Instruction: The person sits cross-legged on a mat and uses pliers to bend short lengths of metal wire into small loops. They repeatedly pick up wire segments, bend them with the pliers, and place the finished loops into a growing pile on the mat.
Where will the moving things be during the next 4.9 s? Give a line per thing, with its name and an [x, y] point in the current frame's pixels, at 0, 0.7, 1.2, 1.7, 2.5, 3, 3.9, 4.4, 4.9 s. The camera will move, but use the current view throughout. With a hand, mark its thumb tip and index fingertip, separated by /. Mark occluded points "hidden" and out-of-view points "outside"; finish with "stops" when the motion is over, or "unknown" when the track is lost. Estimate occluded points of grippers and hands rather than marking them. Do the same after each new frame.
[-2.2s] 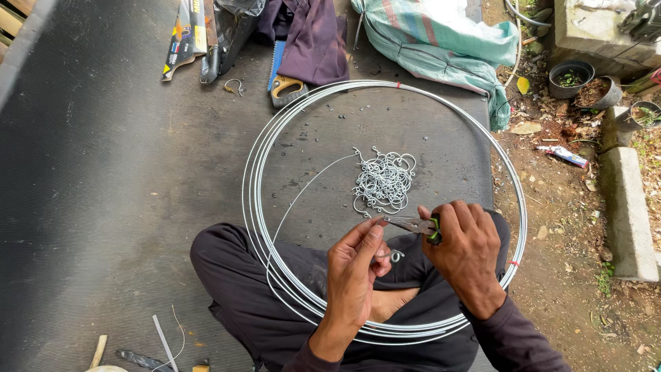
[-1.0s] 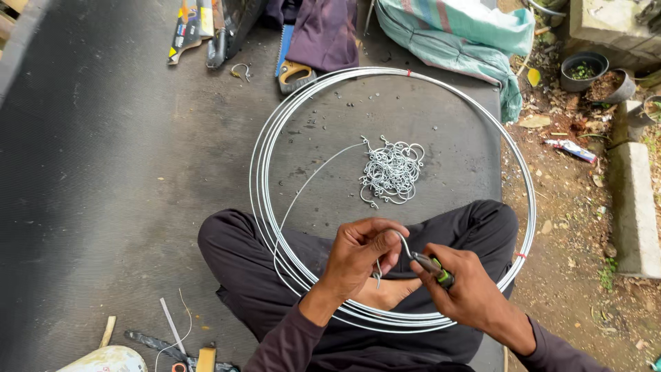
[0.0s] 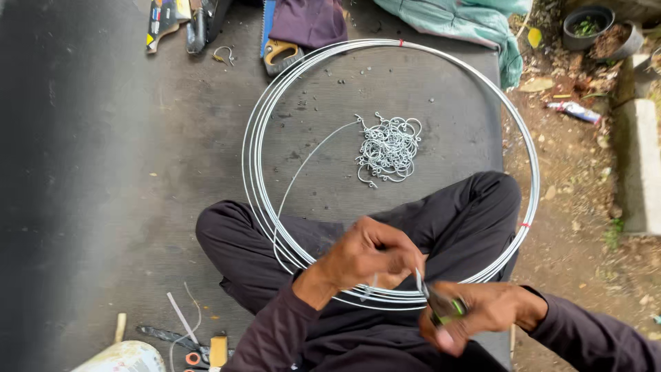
green and black pliers: [442, 306] [459, 315] [453, 306] [440, 251] [442, 226] [412, 205] [428, 200] [391, 219] [389, 211]
small curved wire hook: [417, 275] [403, 254] [421, 260] [409, 200] [424, 203] [338, 163] [390, 174] [361, 162] [368, 171]
left hand: [414, 263]/[416, 273] [396, 238]/[401, 249] [415, 247]/[422, 253] [396, 216]/[390, 204] [407, 199]/[400, 205] [358, 167]/[365, 180] [353, 190]/[373, 170] [339, 158]/[368, 149] [355, 166]/[382, 160]
right hand: [443, 345]/[445, 347] [471, 349]/[448, 343] [470, 335]/[452, 335] [430, 281]/[448, 289] [424, 212]/[438, 204] [420, 219]/[420, 199] [402, 212]/[402, 214] [380, 232]/[374, 225] [375, 221]/[379, 226]

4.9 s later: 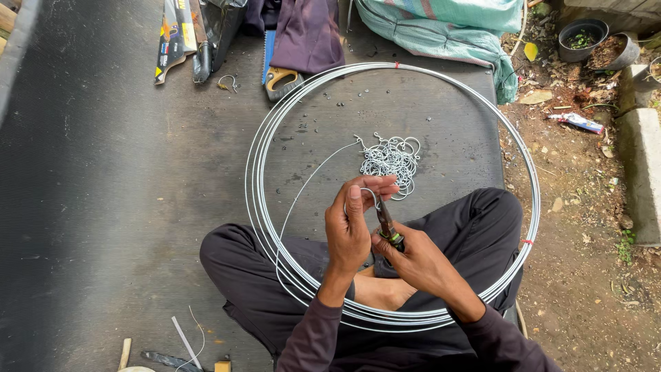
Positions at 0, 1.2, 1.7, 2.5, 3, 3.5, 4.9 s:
green and black pliers: [389, 229] [387, 227] [408, 240] [409, 237] [412, 252] [416, 236] [420, 272]
small curved wire hook: [367, 191] [366, 191] [378, 207] [383, 212] [385, 229] [395, 222] [406, 254]
left hand: [353, 188]/[379, 181] [342, 158]/[364, 185] [371, 195]/[375, 209] [382, 199]/[387, 209] [388, 216]/[393, 224] [386, 204]/[400, 226] [408, 234]/[411, 260]
right hand: [376, 241]/[380, 245] [374, 234]/[386, 250] [396, 253]/[390, 245] [391, 243]/[414, 238] [396, 258]/[409, 260] [409, 241]/[407, 211] [412, 277]/[397, 257]

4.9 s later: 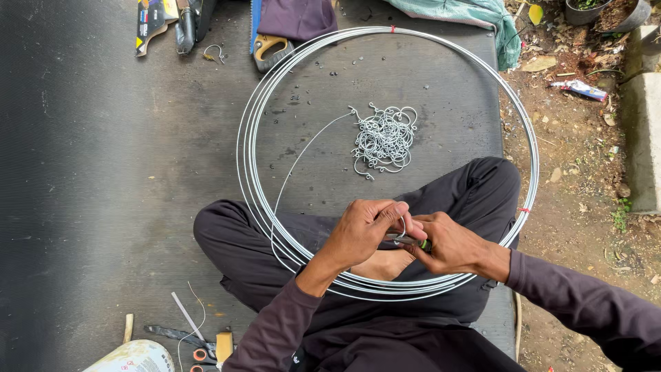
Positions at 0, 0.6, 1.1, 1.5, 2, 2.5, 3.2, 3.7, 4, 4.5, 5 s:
green and black pliers: [416, 243] [396, 214] [373, 219] [373, 219] [369, 219] [365, 216] [535, 152] [497, 244] [510, 230] [417, 219] [426, 208]
large coil of silver wire: [247, 153] [247, 153] [247, 153] [247, 153] [247, 151] [246, 146] [259, 125] [246, 146] [275, 142] [271, 161] [259, 175]
small curved wire hook: [402, 225] [351, 165] [361, 172] [390, 182] hidden hidden hidden hidden hidden hidden hidden
left hand: [403, 205]/[406, 231] [322, 156]/[370, 159] [349, 176]/[369, 170] [344, 191]/[344, 178] [298, 182]/[291, 172] [277, 165]/[276, 153] [262, 154]/[262, 138] [325, 95]/[322, 82] [356, 118]/[345, 103] [334, 118]/[317, 114] [346, 121]/[330, 114]
right hand: [408, 248]/[393, 229] [394, 226]/[406, 213] [382, 179]/[370, 182] [389, 180]/[386, 186] [376, 220]/[376, 202] [378, 221]/[371, 200] [515, 157]/[520, 161] [486, 249]/[497, 255] [489, 237]/[502, 236] [395, 234]/[380, 223] [402, 222]/[383, 213]

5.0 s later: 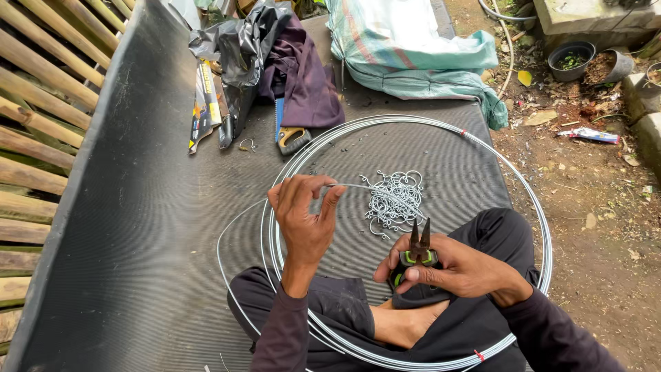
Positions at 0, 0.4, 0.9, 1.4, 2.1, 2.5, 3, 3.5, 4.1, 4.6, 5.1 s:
green and black pliers: [417, 256] [424, 260] [434, 293] [441, 264] [436, 234] [422, 218] [416, 228] [408, 230] [400, 234] [409, 224] [395, 226]
large coil of silver wire: [273, 236] [277, 237] [275, 240] [268, 244] [274, 244] [274, 244] [278, 240] [283, 226] [302, 220] [312, 208] [307, 227]
left hand: [347, 190]/[335, 186] [348, 193]/[334, 191] [377, 216]/[358, 201] [377, 207]/[349, 189] [375, 197]/[346, 195] [373, 189]/[346, 204] [375, 194]/[350, 218] [374, 202]/[353, 236] [357, 217]/[350, 249] [353, 219]/[349, 220] [363, 238]/[367, 227]
right hand: [407, 273]/[391, 267] [413, 279]/[404, 274] [412, 324]/[434, 312] [417, 258]/[425, 244] [414, 192]/[426, 207] [406, 184]/[416, 193] [395, 197]/[405, 203] [389, 201]/[399, 207] [398, 199]/[403, 212] [401, 203]/[409, 212] [391, 233]/[391, 212]

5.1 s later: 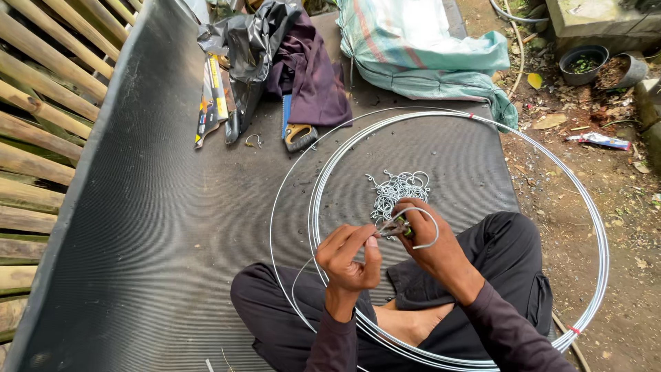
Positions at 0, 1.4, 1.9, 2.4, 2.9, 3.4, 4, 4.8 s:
green and black pliers: [403, 227] [395, 231] [388, 230] [395, 243] [391, 241] [380, 236] [376, 247] [366, 268]
large coil of silver wire: [314, 225] [311, 220] [310, 218] [310, 217] [310, 211] [310, 214] [311, 215] [316, 212]
left hand: [370, 238]/[374, 227] [371, 225]/[356, 203] [366, 251]/[365, 228] [354, 247]/[353, 226] [355, 224]/[354, 207] [350, 224]/[350, 208] [344, 226]/[344, 215] [334, 233]/[336, 230]
right hand: [397, 234]/[398, 213] [383, 244]/[400, 248] [381, 241]/[371, 222] [395, 269]/[390, 244] [391, 273]/[392, 253] [379, 243]/[383, 210] [383, 267]/[380, 241] [385, 300]/[358, 282]

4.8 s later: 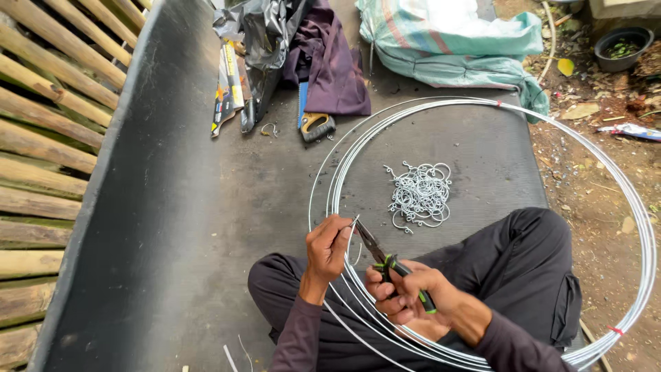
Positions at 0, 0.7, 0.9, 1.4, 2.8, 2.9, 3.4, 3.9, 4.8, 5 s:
green and black pliers: [386, 263] [412, 234] [411, 233] [408, 268] [410, 273] [410, 273] [410, 273] [410, 273] [410, 273] [400, 268]
large coil of silver wire: [335, 205] [335, 209] [333, 211] [333, 212] [337, 209] [336, 209] [340, 204] [345, 211] [346, 198] [346, 197]
left hand: [352, 226]/[354, 223] [362, 227]/[368, 221] [361, 226]/[366, 219] [367, 236]/[368, 230] [355, 233]/[353, 233] [354, 233]/[352, 235] [355, 221]/[362, 210] [366, 230]/[369, 218] [343, 223]/[359, 212] [347, 216]/[360, 209]
right hand: [405, 296]/[377, 278] [426, 242]/[421, 214] [426, 240]/[421, 213] [418, 295]/[409, 270] [404, 216]/[373, 207] [402, 213]/[373, 210] [384, 189]/[372, 198] [367, 186]/[368, 202] [375, 245]/[372, 237] [383, 267]/[383, 261]

